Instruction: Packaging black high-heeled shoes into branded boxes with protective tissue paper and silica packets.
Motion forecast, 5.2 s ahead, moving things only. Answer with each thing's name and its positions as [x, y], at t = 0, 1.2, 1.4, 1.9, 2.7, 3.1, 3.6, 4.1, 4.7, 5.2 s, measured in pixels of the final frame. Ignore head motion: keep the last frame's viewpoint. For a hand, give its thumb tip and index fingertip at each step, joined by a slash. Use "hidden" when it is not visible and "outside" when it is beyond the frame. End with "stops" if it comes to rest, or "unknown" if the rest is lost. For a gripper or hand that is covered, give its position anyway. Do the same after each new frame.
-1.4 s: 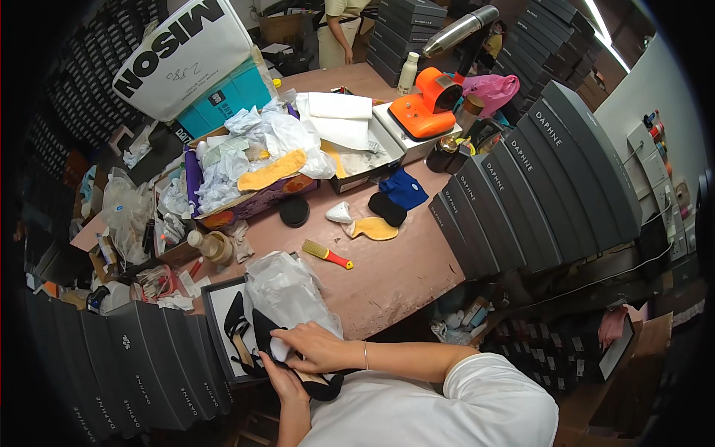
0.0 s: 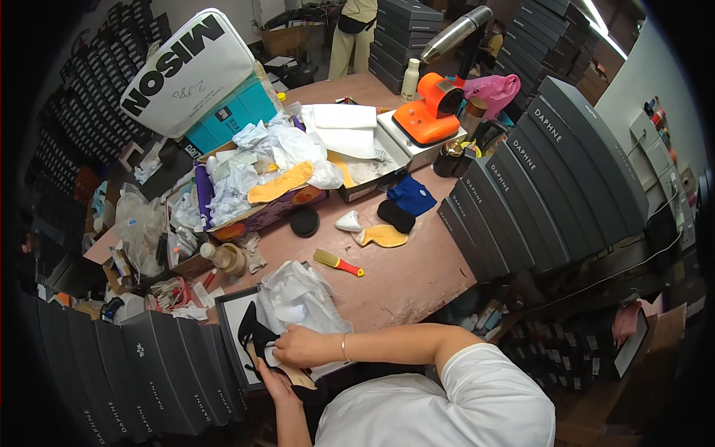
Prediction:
black high-heeled shoe: [286, 364] [304, 387] [312, 391] [293, 386] [295, 370] [314, 373] [301, 367] [302, 366] [316, 362] [300, 330]
white foam toe insert: hidden [286, 300] [286, 300] [283, 312] [279, 357] [298, 364] [287, 354] hidden hidden hidden
left hand: [259, 358]/[280, 346] [250, 359]/[261, 355] [263, 352]/[268, 342] [258, 383]/[286, 363] [275, 365]/[291, 358] [286, 368]/[307, 355] [280, 364]/[306, 358] [289, 360]/[307, 351] [295, 356]/[318, 350] [265, 351]/[245, 343]
right hand: [289, 353]/[285, 347] [265, 395]/[284, 390] [308, 393]/[305, 387] [302, 313]/[294, 309] [306, 335]/[295, 327] [309, 365]/[296, 362] [312, 307]/[286, 300] [309, 370]/[294, 358] [305, 355]/[292, 337] [300, 319]/[295, 293]

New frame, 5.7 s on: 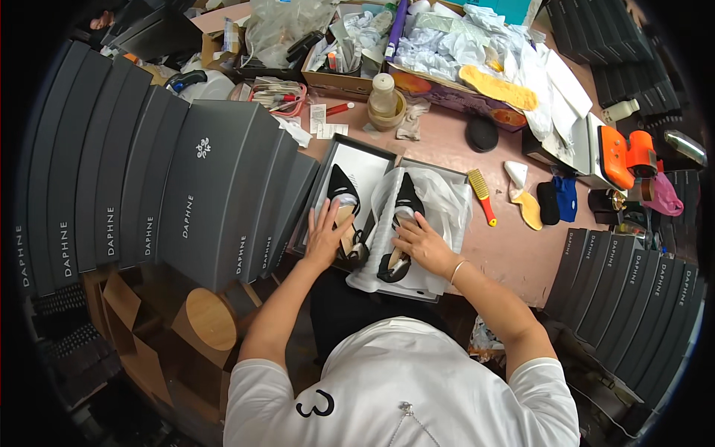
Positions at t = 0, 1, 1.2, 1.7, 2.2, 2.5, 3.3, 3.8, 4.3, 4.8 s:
black high-heeled shoe: [401, 223] [445, 265] [441, 257] [445, 293] [451, 314] [449, 313] [455, 206] [414, 217] [415, 294] [409, 289]
black high-heeled shoe: [345, 215] [375, 240] [367, 213] [341, 200] stops
black oval sponge: [547, 203] [547, 203] [547, 203] [547, 203] [547, 203] [547, 203] [541, 194] [453, 164] [415, 245] [434, 278]
left hand: [335, 234]/[351, 215] [391, 264]/[391, 260] [378, 236]/[367, 209] [431, 241]/[432, 216] [429, 242]/[435, 234] [419, 237]/[420, 229] [446, 237]/[440, 226] [415, 242]/[407, 232] [419, 279]/[417, 259] [414, 289]/[414, 269]
right hand: [409, 250]/[398, 241] [442, 259]/[425, 248] [437, 248]/[419, 245] [435, 267]/[415, 268] [441, 283]/[419, 286] [423, 289]/[406, 287] [544, 204]/[551, 196] [472, 185]/[459, 164] [434, 274]/[426, 249] [444, 294]/[436, 274]

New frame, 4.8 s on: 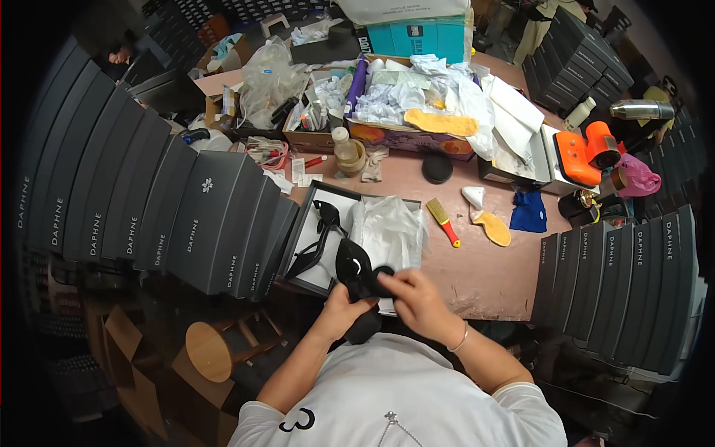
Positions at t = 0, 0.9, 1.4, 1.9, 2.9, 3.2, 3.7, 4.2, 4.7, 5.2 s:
black high-heeled shoe: [359, 288] [381, 240] stops
black high-heeled shoe: [315, 238] [333, 224] [357, 287] [383, 267] [362, 304] [356, 300] [324, 284] [316, 278] [321, 286] [315, 282]
black oval sponge: [382, 280] [413, 248] [363, 250] [487, 231] stops
left hand: [374, 299]/[372, 282] [334, 246]/[329, 236] [362, 281]/[366, 274] [373, 297]/[365, 288] [364, 299]/[370, 310] [365, 313]/[367, 305] [342, 300]/[345, 285] [327, 297]/[332, 284] [331, 305]/[335, 293] [325, 298]/[330, 290]
right hand: [395, 297]/[380, 274] [423, 259]/[412, 237] [384, 279]/[376, 256] [426, 256]/[425, 227] [381, 281]/[370, 262] [375, 278]/[363, 262] [312, 200]/[310, 198] [281, 164]/[277, 163] [270, 154]/[269, 154] [255, 157]/[256, 155]

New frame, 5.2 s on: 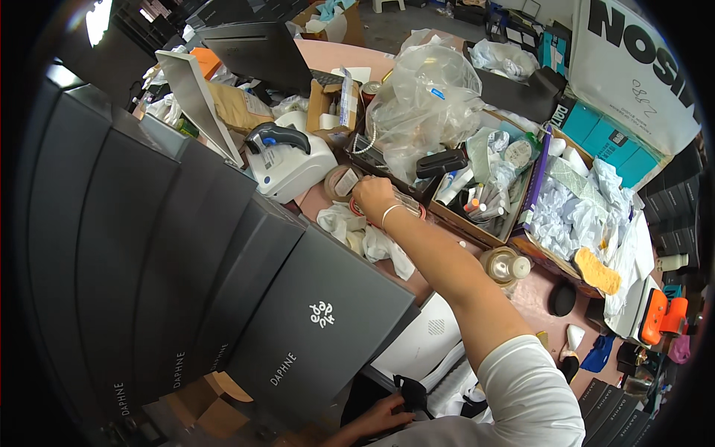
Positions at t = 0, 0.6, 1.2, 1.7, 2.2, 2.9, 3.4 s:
black high-heeled shoe: [409, 400] [416, 431] outside outside outside outside outside
small gray-beige eraser block: hidden [473, 367] outside outside outside outside hidden
left hand: [413, 416]/[416, 401] [426, 443]/[436, 425] outside outside outside stops
right hand: [364, 195]/[365, 191] [487, 355]/[475, 355] outside outside outside outside outside

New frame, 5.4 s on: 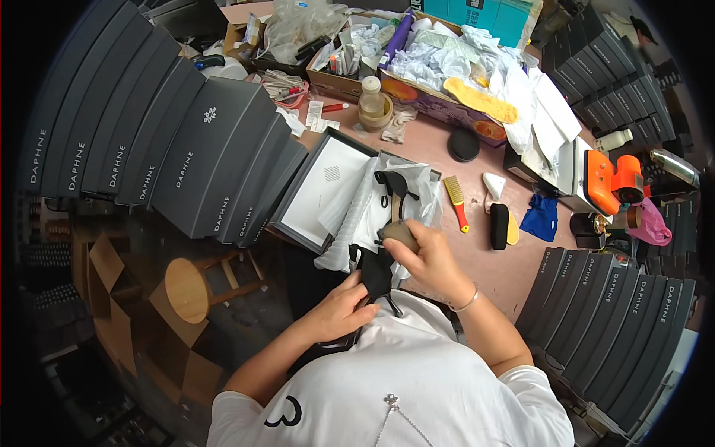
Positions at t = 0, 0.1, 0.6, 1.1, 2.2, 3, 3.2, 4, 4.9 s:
black high-heeled shoe: [366, 288] [360, 289] [363, 284] [360, 275] [356, 255] [352, 235] [353, 234] [364, 225] [390, 235]
black oval sponge: [498, 226] [498, 226] [498, 226] [498, 226] [498, 226] [498, 226] [498, 226] [498, 226] [407, 207]
red and yellow brush: [457, 203] [457, 203] [457, 203] [457, 203] [433, 208] [463, 204] stops
small gray-beige eraser block: [397, 234] [372, 285] [378, 280] hidden [434, 159] stops
left hand: [376, 308]/[381, 289] [375, 309]/[380, 288] [378, 308]/[382, 287] [372, 301]/[375, 276] [366, 279]/[370, 253] [326, 185]/[354, 195] [329, 185]/[359, 198] [373, 228]/[374, 224] [404, 220]/[399, 210]
right hand: [390, 246]/[391, 240] [387, 280]/[387, 271] [405, 278]/[402, 268] [423, 197]/[428, 192] [433, 238]/[426, 215] [417, 253]/[421, 213] [363, 303]/[366, 248] [507, 233]/[516, 231] [426, 247]/[421, 218]

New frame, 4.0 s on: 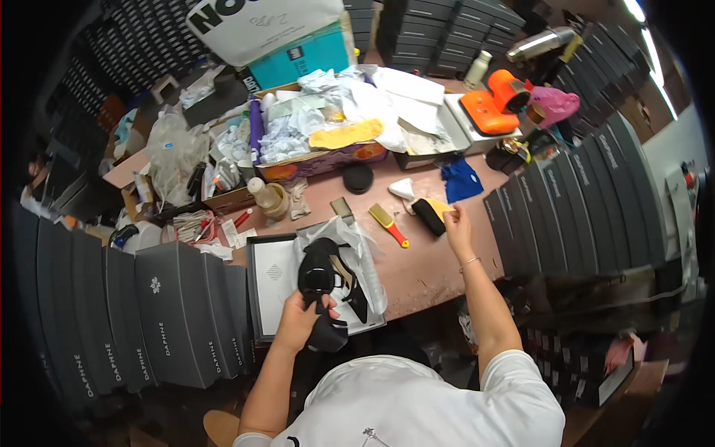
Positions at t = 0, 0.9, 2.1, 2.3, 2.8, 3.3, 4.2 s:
black high-heeled shoe: [349, 285] hidden [321, 320] [317, 316] [340, 280] [343, 297] [413, 257]
black high-heeled shoe: [320, 299] [343, 292] [258, 296] stops
black oval sponge: [428, 217] [337, 266] [381, 264] [369, 290] [418, 241] [423, 244] [423, 244]
white tissue paper sheet: [344, 268] [344, 268] [344, 268] [344, 268] [344, 268] [344, 268] [337, 281]
left hand: [326, 298]/[325, 294] [342, 277]/[335, 272] [337, 309]/[338, 295] [336, 324]/[338, 308] [323, 260]/[347, 263] [318, 265]/[358, 279] [299, 233]/[299, 226]
right hand: [438, 219]/[445, 211] [374, 283]/[353, 266] [400, 285]/[387, 265] [383, 304]/[361, 296] [424, 259]/[420, 240] [392, 207]/[386, 195] [418, 312]/[401, 286]

